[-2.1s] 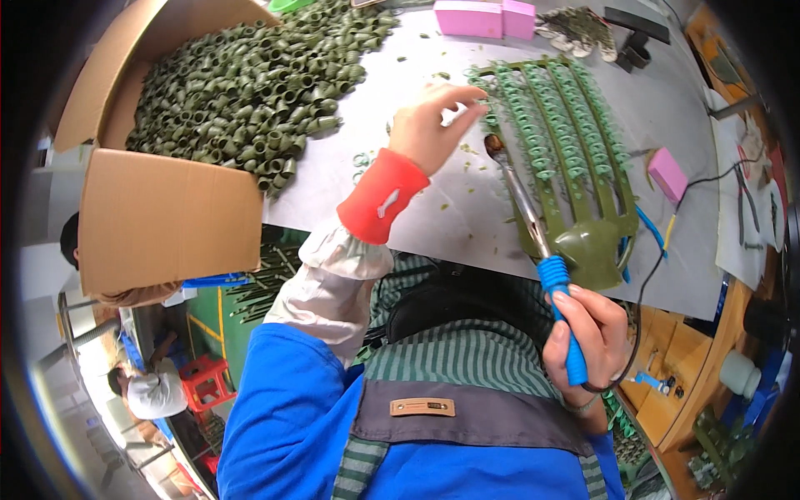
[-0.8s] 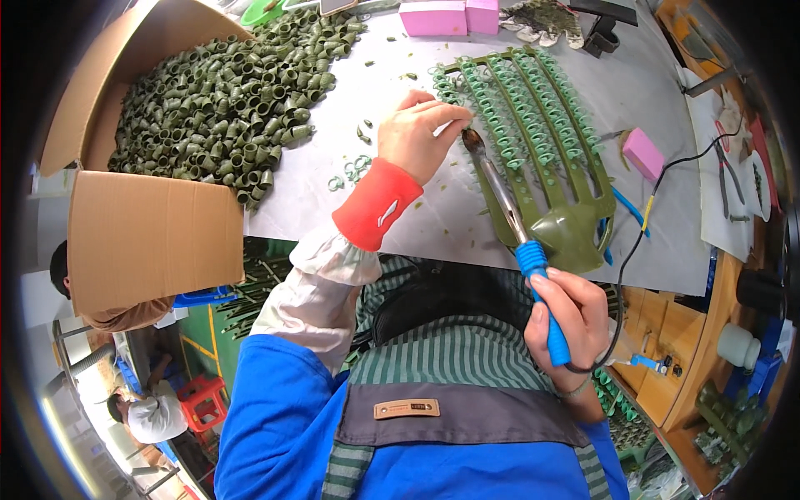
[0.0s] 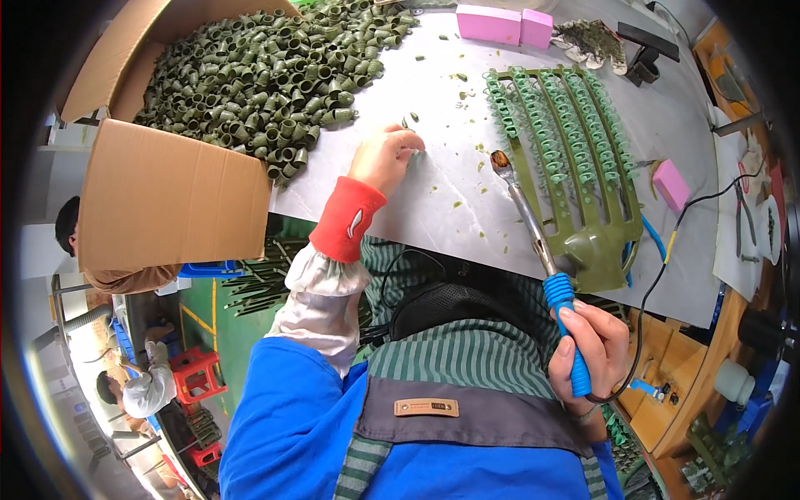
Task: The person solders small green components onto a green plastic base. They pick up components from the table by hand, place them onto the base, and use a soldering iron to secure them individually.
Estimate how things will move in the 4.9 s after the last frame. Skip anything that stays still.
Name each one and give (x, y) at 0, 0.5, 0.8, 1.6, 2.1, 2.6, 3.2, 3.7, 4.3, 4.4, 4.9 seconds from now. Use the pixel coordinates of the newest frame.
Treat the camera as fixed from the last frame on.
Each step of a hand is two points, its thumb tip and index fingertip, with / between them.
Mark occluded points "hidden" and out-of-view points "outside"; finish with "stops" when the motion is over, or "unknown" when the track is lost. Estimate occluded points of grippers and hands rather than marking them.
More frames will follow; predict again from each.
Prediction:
blue-handled soldering iron: (551, 269) (554, 272) (562, 273) (565, 277) (558, 285) (568, 282) (567, 290) (560, 296) (570, 291) (571, 286) (572, 309)
small light green ring clip: (416, 154) (428, 145) (491, 147) (528, 144) (520, 149) hidden hidden hidden hidden hidden hidden
small light green ring clip: hidden hidden hidden (394, 157) (387, 159) (526, 154) (533, 157) (522, 159) hidden hidden hidden
small light green ring clip: (376, 172) (376, 172) (376, 172) (376, 172) (376, 172) (376, 172) (376, 172) (380, 172) (525, 161) (527, 163) (520, 163)
small light green ring clip: hidden hidden hidden (411, 170) (411, 170) (411, 170) (411, 170) (411, 170) (411, 170) (411, 170) (436, 164)
left hand: (420, 148)/(415, 142) (428, 152)/(422, 144) (482, 153)/(490, 145) (515, 141)/(519, 130) (389, 164)/(393, 149) (508, 156)/(517, 146) (513, 152)/(521, 142) (384, 166)/(372, 168) (514, 162)/(524, 153) (519, 163)/(528, 155) (451, 132)/(449, 125)
right hand: (562, 338)/(567, 311) (564, 340)/(569, 316) (568, 338)/(575, 315) (571, 341)/(577, 319) (567, 353)/(572, 328) (570, 345)/(579, 325) (574, 353)/(580, 332) (570, 365)/(577, 341) (572, 353)/(579, 334) (572, 345)/(579, 326) (575, 372)/(581, 351)

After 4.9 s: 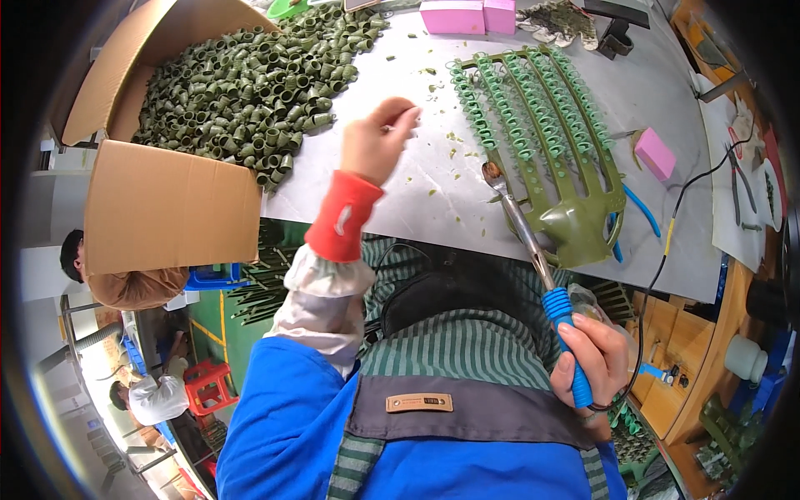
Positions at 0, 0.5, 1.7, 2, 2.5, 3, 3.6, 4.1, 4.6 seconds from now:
blue-handled soldering iron: (549, 284) (551, 287) (639, 287) (649, 285) (631, 271) (592, 247) (595, 240) (600, 252) (615, 272)
green slotted plastic base: (545, 150) (545, 150) (540, 150) (532, 146) stops
small light green ring clip: (404, 155) (427, 150) (480, 144) (480, 144) (480, 144) (480, 144) hidden hidden hidden
small olive green peg: (385, 115) (385, 115) (385, 115) (385, 115) (389, 111) (454, 154) (477, 163) hidden hidden
left hand: (418, 124)/(416, 117) (425, 157)/(426, 146) (528, 265)/(539, 243) (499, 251)/(511, 231) (394, 110)/(388, 107) (450, 162)/(454, 150) (469, 161)/(479, 153) (383, 132)/(386, 125) (365, 123)/(368, 118)
right hand: (559, 351)/(563, 327) (562, 355)/(566, 332) (659, 381)/(657, 353) (677, 370)/(665, 351) (673, 354)/(661, 329) (646, 298)/(635, 282) (655, 278)/(642, 268) (660, 289)/(647, 282) (647, 303)/(639, 298)

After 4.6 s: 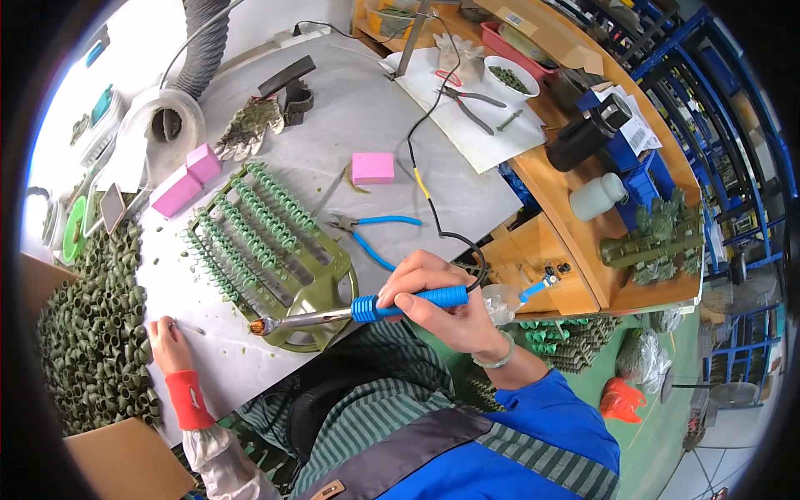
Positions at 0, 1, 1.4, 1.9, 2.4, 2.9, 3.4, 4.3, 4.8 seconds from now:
blue-handled soldering iron: (348, 312) (323, 294) (349, 286) (359, 268) (333, 264) (368, 262) (373, 252) (384, 240) (423, 235)
left hand: (169, 333)/(168, 327) (244, 333)/(242, 322) (198, 330)/(194, 323) (219, 324)/(217, 310) (246, 300)/(249, 292) (157, 269)/(153, 262) (185, 291)/(182, 284) (270, 331)/(264, 319) (257, 362)/(254, 348)
right hand: (397, 302)/(386, 306) (372, 264)/(362, 271) (408, 255)/(397, 261) (420, 238)/(405, 246) (385, 234)/(374, 243) (427, 231)/(413, 239) (435, 221)/(422, 229) (446, 208)/(431, 216) (495, 203)/(484, 213)

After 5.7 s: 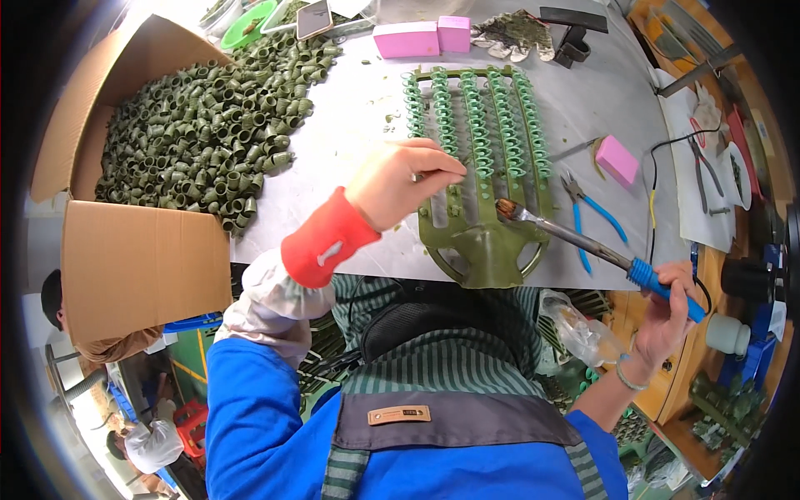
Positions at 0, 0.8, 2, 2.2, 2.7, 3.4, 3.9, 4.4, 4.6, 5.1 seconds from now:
blue-handled soldering iron: (619, 260) (620, 264) (603, 246) (609, 249) (634, 282) (653, 335) (659, 323) (657, 278) (655, 269) (643, 270)
left hand: (450, 179)/(458, 171) (425, 99)/(428, 96) (476, 209)/(489, 203) (475, 210)/(488, 204) (320, 51)/(316, 49) (300, 26)/(302, 23) (286, 19)/(287, 16) (353, 150)/(358, 142) (350, 152)/(353, 138) (357, 152)/(370, 137)
right hand: (676, 286)/(663, 281) (674, 286)/(662, 280) (661, 261)/(647, 260) (667, 265)/(654, 264) (696, 302)/(684, 306) (709, 374)/(701, 374) (713, 353)/(703, 350) (715, 307)/(704, 305) (714, 297)/(703, 296) (706, 294)/(695, 295)

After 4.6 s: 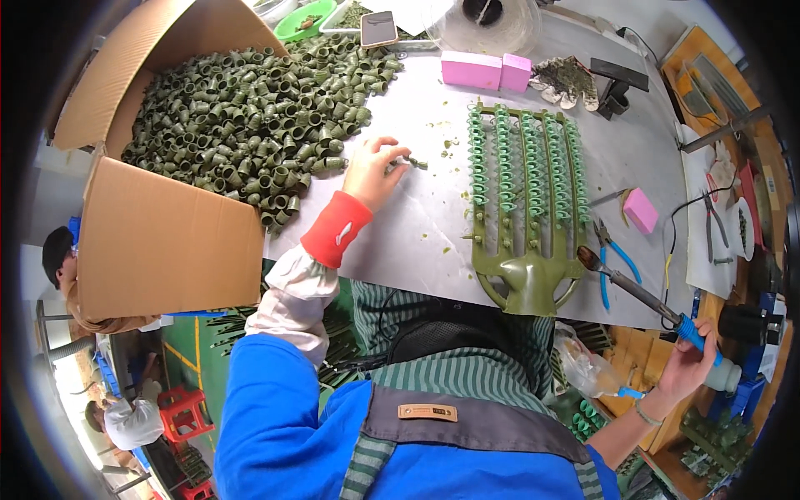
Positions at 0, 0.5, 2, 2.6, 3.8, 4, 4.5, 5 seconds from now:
blue-handled soldering iron: (664, 310) (653, 310) (638, 286) (644, 310) (646, 311) (646, 311) (644, 307) (633, 292)
small olive green peg: hidden hidden (457, 180) hidden (429, 169) (423, 176) (564, 251) (564, 251)
left hand: (405, 169)/(410, 157) (411, 170)/(426, 158) (556, 233)/(564, 229) (434, 152)/(427, 150) (420, 181)/(425, 171) (421, 172)/(425, 164) (545, 245)/(555, 241) (553, 246)/(561, 244)
right hand: (711, 337)/(703, 336) (705, 334)/(695, 334) (680, 310)/(670, 307) (688, 335)/(678, 332) unknown

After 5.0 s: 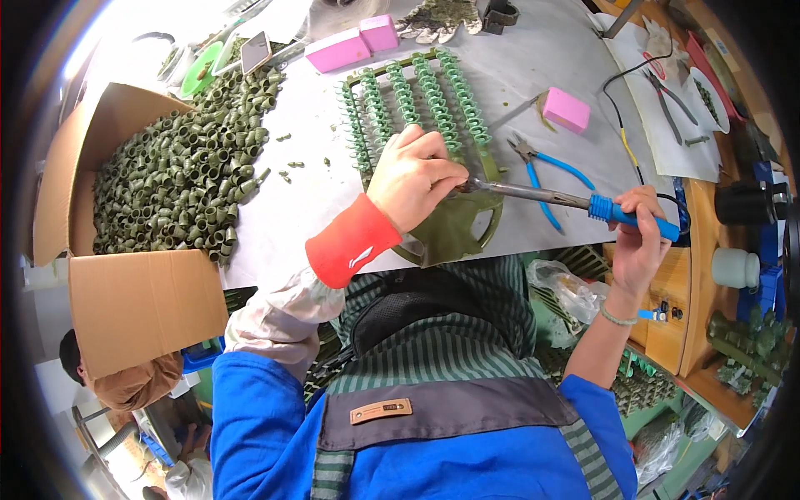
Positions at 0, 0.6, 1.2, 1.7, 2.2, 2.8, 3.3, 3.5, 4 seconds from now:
blue-handled soldering iron: (578, 201) (606, 221) (608, 219) (615, 219) (612, 203) (625, 213) (625, 216) (625, 217) (612, 209)
left hand: (457, 181)/(465, 176) (294, 153)/(289, 152) (299, 160)/(302, 152) (291, 150)/(293, 141) (474, 157)/(479, 149) (414, 116)/(414, 106) (297, 164)/(295, 157) (403, 166)/(408, 156) (484, 173)/(493, 168)
right hand: (644, 211)/(630, 210) (675, 233)/(661, 235) (680, 229)/(666, 234) (685, 237)/(672, 240) (675, 220)/(662, 219) (688, 231)/(674, 233) (689, 234)/(676, 232) (690, 234)/(675, 230) (675, 225)/(663, 220)

